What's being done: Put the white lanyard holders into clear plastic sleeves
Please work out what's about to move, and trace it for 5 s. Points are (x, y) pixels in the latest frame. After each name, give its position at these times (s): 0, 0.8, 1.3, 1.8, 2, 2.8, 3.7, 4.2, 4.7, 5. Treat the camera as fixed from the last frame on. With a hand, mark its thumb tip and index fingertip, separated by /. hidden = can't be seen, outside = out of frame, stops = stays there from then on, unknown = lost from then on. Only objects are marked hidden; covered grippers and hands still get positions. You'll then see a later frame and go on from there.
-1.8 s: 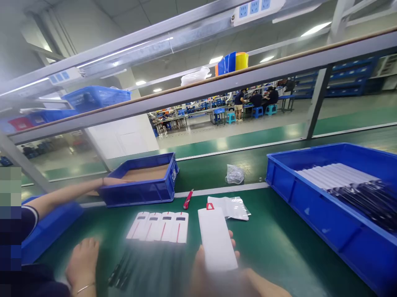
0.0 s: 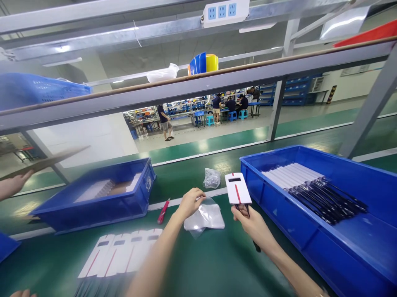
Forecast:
white lanyard holder with red stripe and black cord: (238, 189) (216, 187) (204, 204) (184, 240) (180, 248) (193, 246) (206, 236) (205, 232) (195, 240) (190, 252)
clear plastic sleeve: (205, 211) (192, 197) (177, 270) outside outside outside outside (205, 293) outside outside
left hand: (204, 198)/(206, 199) (181, 187)/(183, 191) (168, 236)/(170, 244) (158, 288)/outside (154, 296)/outside (169, 289)/outside (190, 293)/outside outside outside outside
right hand: (231, 206)/(233, 213) (212, 198)/(214, 198) (194, 238)/(195, 237) outside outside outside (198, 288)/outside (200, 291)/(199, 289) outside outside

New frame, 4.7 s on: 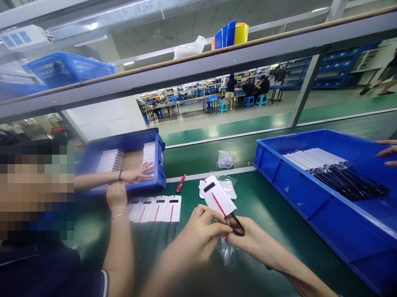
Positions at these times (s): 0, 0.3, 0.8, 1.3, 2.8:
white lanyard holder with red stripe and black cord: (218, 196) (215, 201) (227, 192) (220, 192) (236, 198)
clear plastic sleeve: (226, 247) (228, 249) (226, 244) (217, 236) (225, 244)
left hand: (219, 233)/(234, 232) (219, 237)/(228, 235) (215, 236)/(214, 240) (214, 224)/(213, 234) (226, 228)/(222, 227)
right hand: (225, 235)/(227, 238) (221, 236)/(224, 243) (222, 241)/(220, 226) (220, 223)/(219, 215) (234, 231)/(234, 230)

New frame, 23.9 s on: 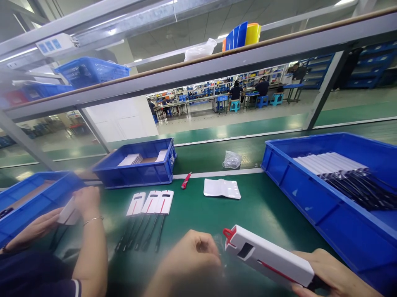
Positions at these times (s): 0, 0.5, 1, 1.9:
white lanyard holder with red stripe and black cord: hidden hidden (273, 235) (238, 214)
clear plastic sleeve: (220, 254) (221, 255) (218, 255) (230, 258)

